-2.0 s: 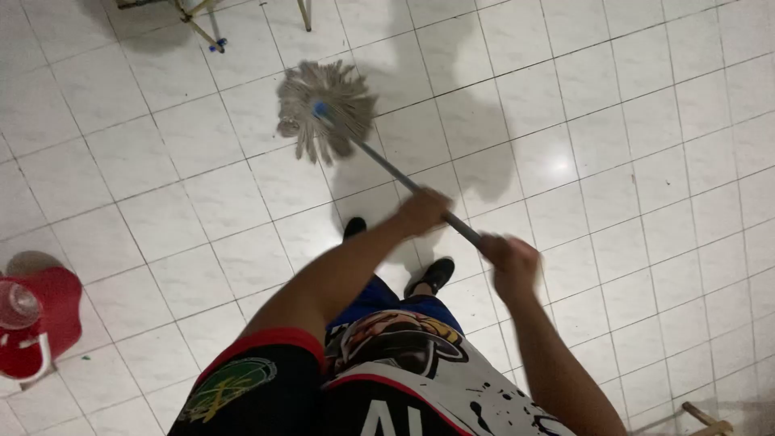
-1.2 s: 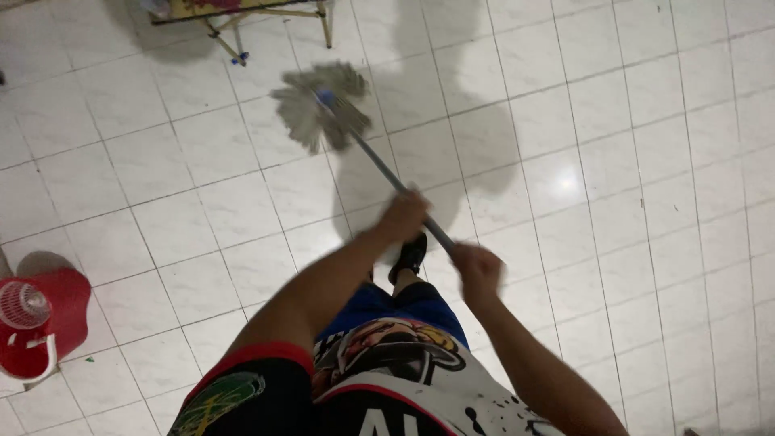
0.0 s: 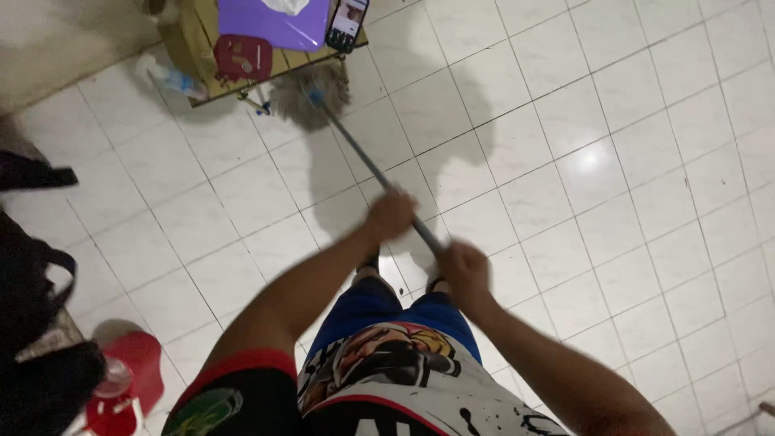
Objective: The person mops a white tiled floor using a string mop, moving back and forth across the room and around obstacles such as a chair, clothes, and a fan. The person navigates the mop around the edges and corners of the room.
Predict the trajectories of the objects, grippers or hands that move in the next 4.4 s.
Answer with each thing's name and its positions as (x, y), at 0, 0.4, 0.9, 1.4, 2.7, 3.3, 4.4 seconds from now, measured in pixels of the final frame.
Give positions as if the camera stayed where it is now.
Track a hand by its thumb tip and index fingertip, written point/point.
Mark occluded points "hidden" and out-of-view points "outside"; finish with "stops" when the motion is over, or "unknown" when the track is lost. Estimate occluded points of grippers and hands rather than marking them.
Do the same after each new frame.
gray string mop: (357, 149) (331, 131) (394, 202) (395, 186) (502, 200) (514, 136) (635, 188)
left hand: (410, 215)/(404, 214) (371, 188)/(369, 184) (473, 294)/(457, 286) (451, 246)/(449, 242) (529, 255)/(526, 252) (526, 223)/(523, 216) (634, 256)/(620, 252)
right hand: (447, 247)/(444, 267) (398, 213)/(392, 231) (517, 340)/(500, 362) (508, 283)/(497, 296) (603, 300)/(589, 320) (583, 259)/(577, 271) (723, 298)/(713, 305)

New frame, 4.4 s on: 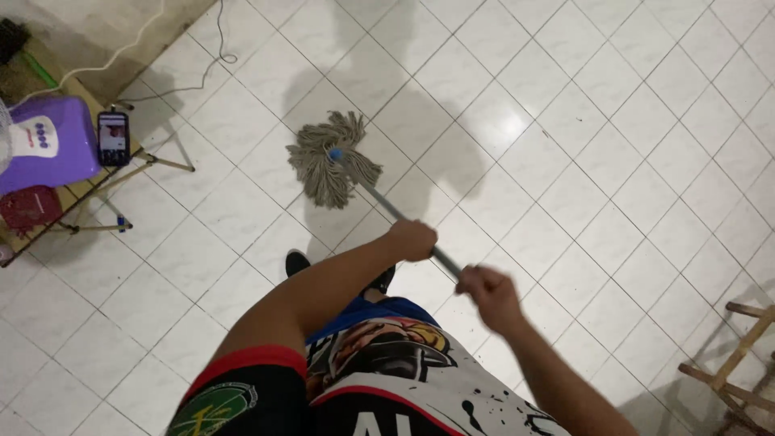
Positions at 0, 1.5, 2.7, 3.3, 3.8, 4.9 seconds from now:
gray string mop: (379, 197) (341, 117) (340, 32) (402, 22) (417, 14) outside
left hand: (427, 251)/(421, 249) (404, 182)/(401, 178) (376, 115)/(375, 106) (450, 99)/(447, 94) (475, 95)/(471, 90) outside
right hand: (459, 277)/(458, 285) (426, 192)/(435, 207) (391, 112)/(395, 126) (486, 77)/(494, 91) (526, 45)/(531, 59) outside

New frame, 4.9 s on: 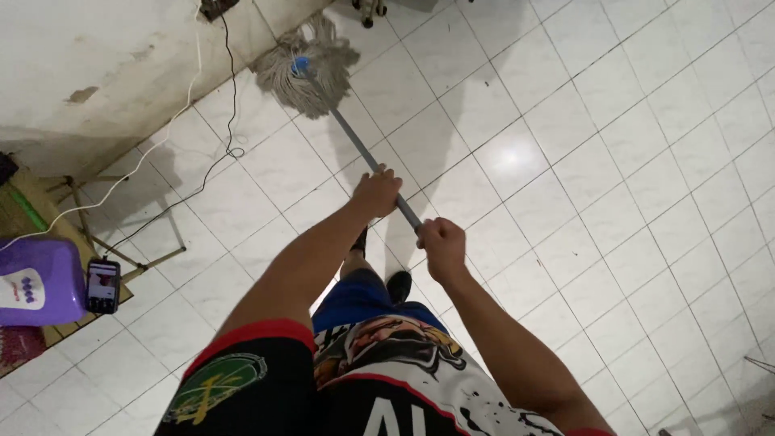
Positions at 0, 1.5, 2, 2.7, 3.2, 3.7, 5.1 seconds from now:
gray string mop: (348, 131) (360, 146) (348, 131) (349, 135) (344, 126) (346, 131) (422, 153)
left hand: (395, 200)/(393, 187) (405, 222)/(406, 213) (393, 206)/(394, 199) (389, 214)/(392, 204) (386, 198)/(388, 192) (392, 212)/(393, 206) (463, 221)/(460, 218)
right hand: (423, 222)/(423, 238) (443, 242)/(438, 260) (427, 229)/(422, 247) (422, 232)/(418, 250) (421, 212)/(418, 228) (423, 228)/(422, 248) (513, 246)/(524, 260)

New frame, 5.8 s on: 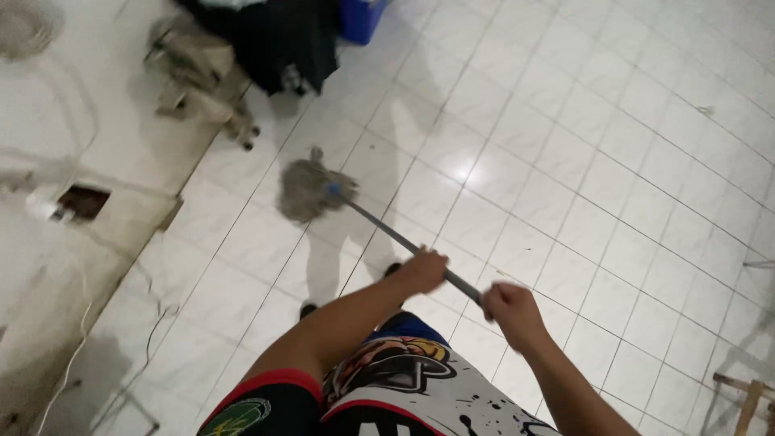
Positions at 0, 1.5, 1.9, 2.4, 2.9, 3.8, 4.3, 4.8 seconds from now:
gray string mop: (380, 225) (362, 130) (407, 130) (380, 102) (448, 102) (460, 74) (556, 110) (485, 42)
left hand: (445, 274)/(442, 271) (409, 193)/(406, 179) (467, 197)/(458, 192) (443, 159)/(437, 155) (482, 161)/(478, 159) (489, 138)/(487, 128) (591, 186)/(584, 185) (504, 120)/(501, 117)
right hand: (484, 299)/(484, 313) (445, 191)/(456, 203) (509, 188)/(525, 196) (492, 139)/(498, 146) (547, 147)/(555, 156) (553, 120)/(566, 126) (677, 163)/(703, 176) (570, 100)/(574, 107)

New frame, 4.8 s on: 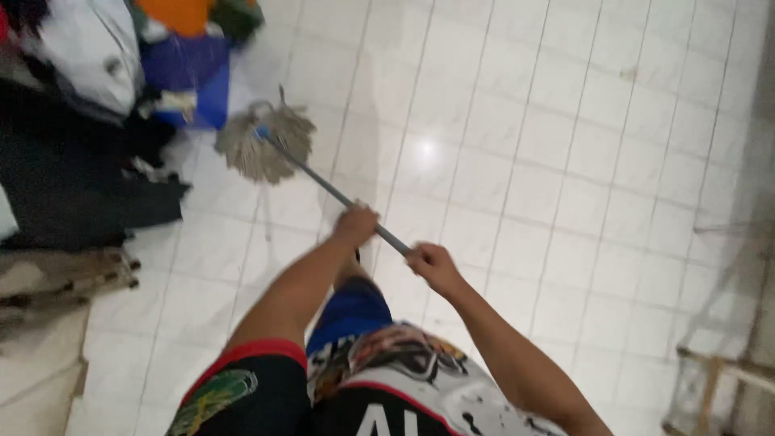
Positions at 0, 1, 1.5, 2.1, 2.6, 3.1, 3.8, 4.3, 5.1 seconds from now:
gray string mop: (314, 177) (362, 110) (467, 122) (497, 128) (420, 73) (425, 41) outside outside outside
left hand: (376, 229)/(374, 220) (422, 173)/(424, 165) (522, 176)/(515, 167) (561, 183)/(552, 185) (476, 136)/(468, 130) (481, 107)/(475, 107) (491, 45)/(486, 43) (515, 32)/(507, 34) (585, 25)/(575, 28)
right hand: (406, 261)/(412, 268) (476, 182)/(478, 188) (599, 155)/(610, 175) (654, 174)/(652, 187) (535, 128)/(535, 139) (544, 90)/(542, 103) outside outside outside

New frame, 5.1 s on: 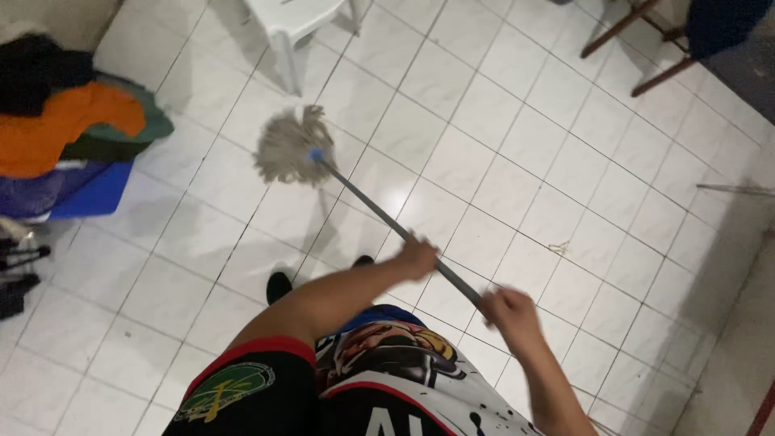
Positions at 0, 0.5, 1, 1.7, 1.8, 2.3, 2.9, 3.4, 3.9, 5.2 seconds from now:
gray string mop: (369, 203) (391, 187) (397, 136) (387, 54) (404, 69) (476, 101) (546, 112) (482, 34) (512, 8) outside
left hand: (438, 268)/(433, 262) (427, 259)/(430, 254) (439, 224)/(437, 221) (413, 142)/(417, 128) (443, 151)/(445, 144) (514, 160)/(508, 154) (577, 192)/(572, 187) (504, 110)/(506, 99) (542, 107)/(537, 104) (522, 37)/(522, 34)
right hand: (486, 292)/(482, 311) (465, 292)/(470, 312) (476, 235)/(472, 254) (453, 156)/(459, 166) (496, 168)/(500, 178) (595, 142)/(599, 159) (667, 191)/(674, 208) (539, 129)/(550, 139) (614, 75)/(628, 90) (571, 38)/(579, 48)

